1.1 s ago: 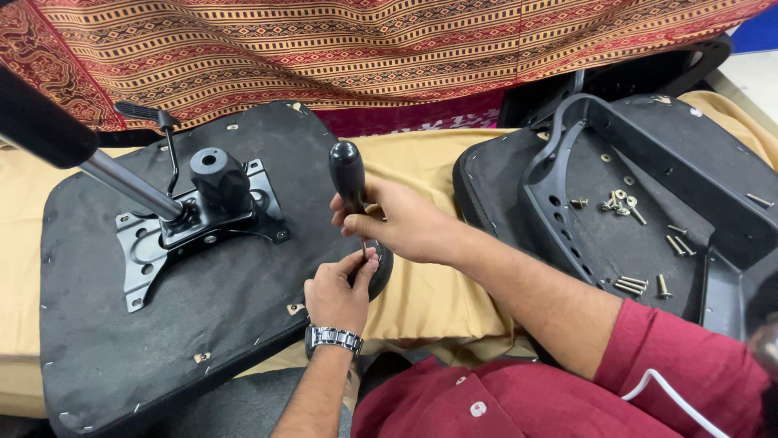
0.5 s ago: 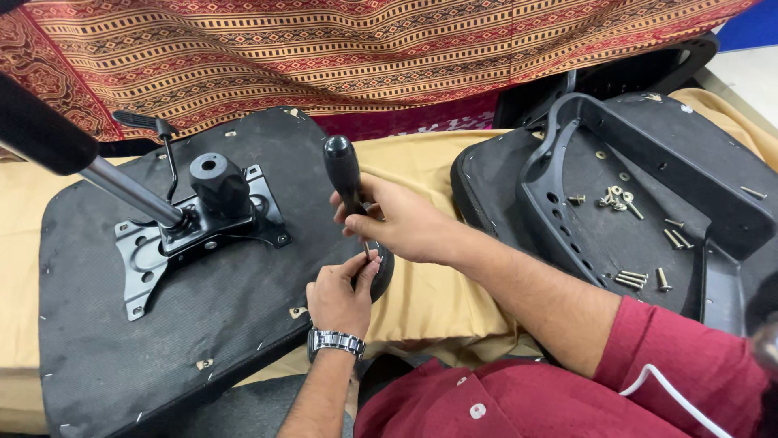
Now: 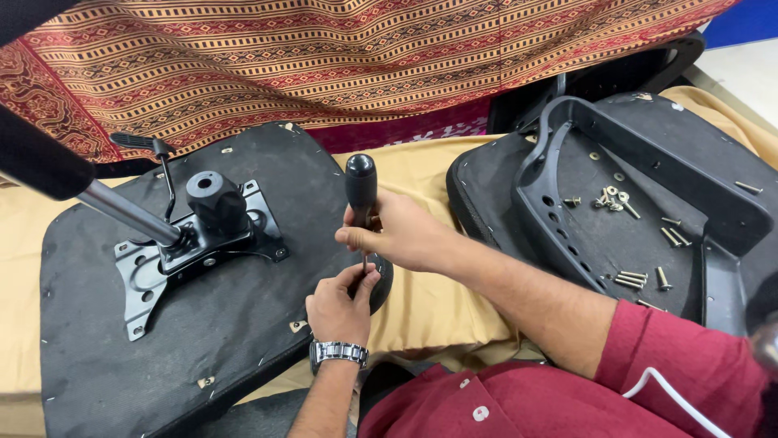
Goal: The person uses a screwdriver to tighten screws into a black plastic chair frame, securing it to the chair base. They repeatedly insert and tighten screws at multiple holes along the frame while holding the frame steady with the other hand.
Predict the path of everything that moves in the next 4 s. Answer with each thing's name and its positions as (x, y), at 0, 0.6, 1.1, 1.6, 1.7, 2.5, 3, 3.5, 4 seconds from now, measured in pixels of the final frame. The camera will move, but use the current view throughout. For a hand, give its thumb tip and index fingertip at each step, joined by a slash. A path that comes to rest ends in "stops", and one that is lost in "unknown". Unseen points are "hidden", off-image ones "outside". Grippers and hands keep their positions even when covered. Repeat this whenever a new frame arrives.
black-handled screwdriver: (362, 201) (344, 203) (345, 207) (347, 205) (341, 204) (338, 218) (353, 210) (340, 218) (341, 222)
right hand: (344, 236)/(352, 223) (346, 243)/(347, 210) (340, 245)/(330, 230) (338, 242)/(339, 225) (343, 241)/(332, 221) (340, 255)/(337, 228) (341, 254)/(333, 248) (337, 259)/(335, 235) (340, 259)/(341, 239)

